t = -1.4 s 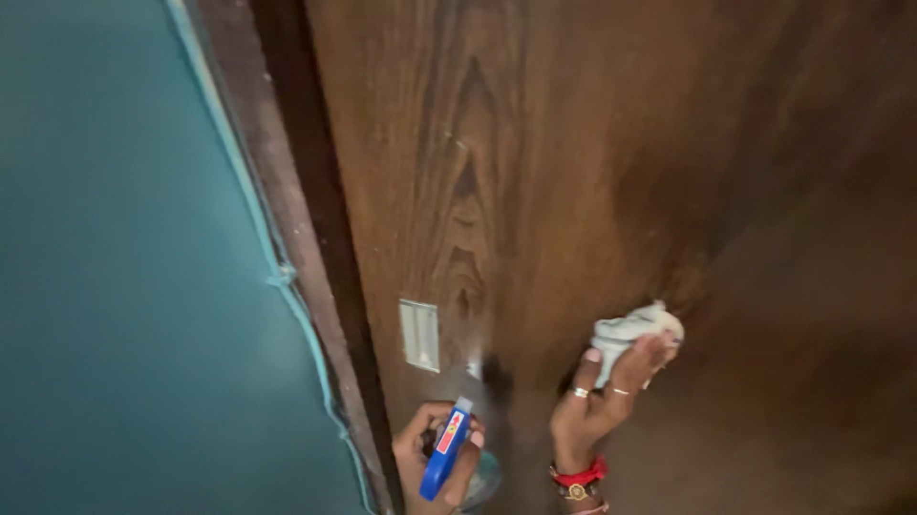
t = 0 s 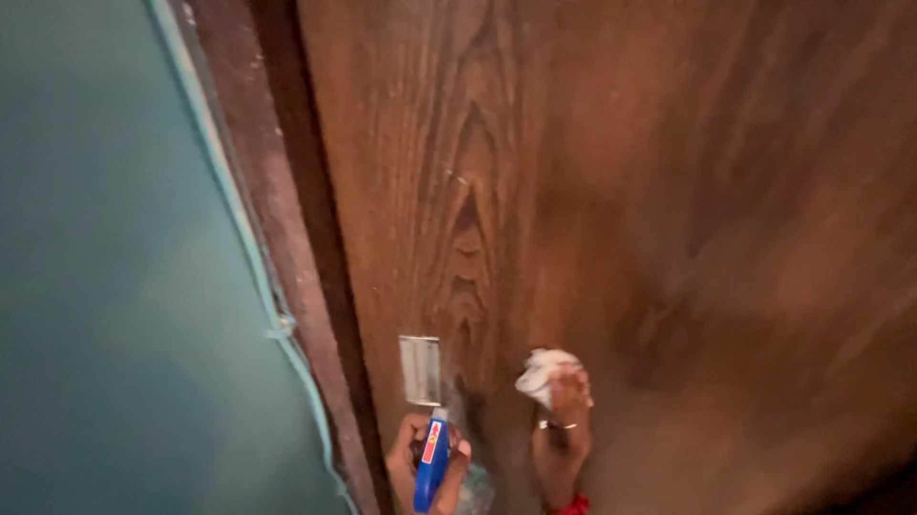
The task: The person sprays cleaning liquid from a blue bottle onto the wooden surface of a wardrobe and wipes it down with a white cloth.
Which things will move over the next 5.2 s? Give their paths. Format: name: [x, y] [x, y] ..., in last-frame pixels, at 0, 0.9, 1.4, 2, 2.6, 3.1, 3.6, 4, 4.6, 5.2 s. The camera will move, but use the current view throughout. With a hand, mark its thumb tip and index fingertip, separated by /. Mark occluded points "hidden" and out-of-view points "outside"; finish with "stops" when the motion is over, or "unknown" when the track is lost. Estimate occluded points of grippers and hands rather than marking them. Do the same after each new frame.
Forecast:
spray bottle with blue head: [436, 462] [582, 470] [659, 477] [667, 509] outside [508, 493] [496, 480] [506, 462] [472, 465] [426, 458]
white cloth: [549, 375] [817, 417] outside [876, 431] [722, 399] [693, 403] [652, 401] [652, 373] [584, 370] [517, 351]
left hand: [465, 449]/[446, 435] [605, 459]/[594, 450] [675, 457]/[663, 440] [687, 487]/[670, 470] outside/[608, 493] [525, 463]/[515, 452] [522, 460]/[504, 447] [527, 450]/[517, 437] [495, 452]/[487, 437] [457, 436]/[444, 423]
right hand: [550, 411]/[555, 378] [786, 423]/[838, 414] [894, 432]/outside [855, 441]/[899, 430] [724, 424]/[739, 400] [677, 419]/[702, 405] [630, 424]/[659, 404] [624, 402]/[655, 374] [565, 396]/[593, 368] [510, 382]/[514, 350]

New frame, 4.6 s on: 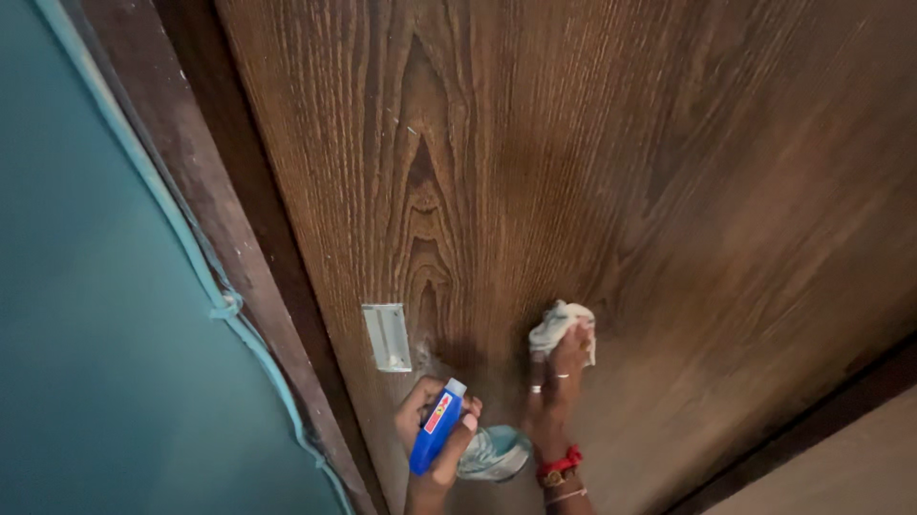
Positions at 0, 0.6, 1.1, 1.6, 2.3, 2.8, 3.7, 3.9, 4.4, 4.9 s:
spray bottle with blue head: [444, 431] [397, 426] [410, 436] [445, 443] [565, 459] [614, 452] [604, 467] [584, 476] [573, 484] [557, 489]
white cloth: [562, 328] [490, 312] [571, 305] [639, 357] [772, 370] [766, 349] [774, 370] [716, 363] [721, 359] [716, 354]
left hand: [467, 416]/[460, 401] [429, 402]/[416, 390] [433, 426]/[429, 406] [473, 430]/[463, 413] [592, 449]/[575, 434] [640, 438]/[624, 423] [623, 456]/[613, 439] [605, 462]/[592, 444] [591, 470]/[580, 450] [578, 468]/[565, 455]
right hand: [542, 354]/[571, 325] [485, 344]/[486, 310] [549, 337]/[573, 305] [615, 372]/[650, 353] [752, 380]/[797, 364] [747, 376]/[785, 352] [744, 375]/[795, 371] [685, 383]/[727, 363] [688, 376]/[732, 360] [695, 374]/[727, 354]

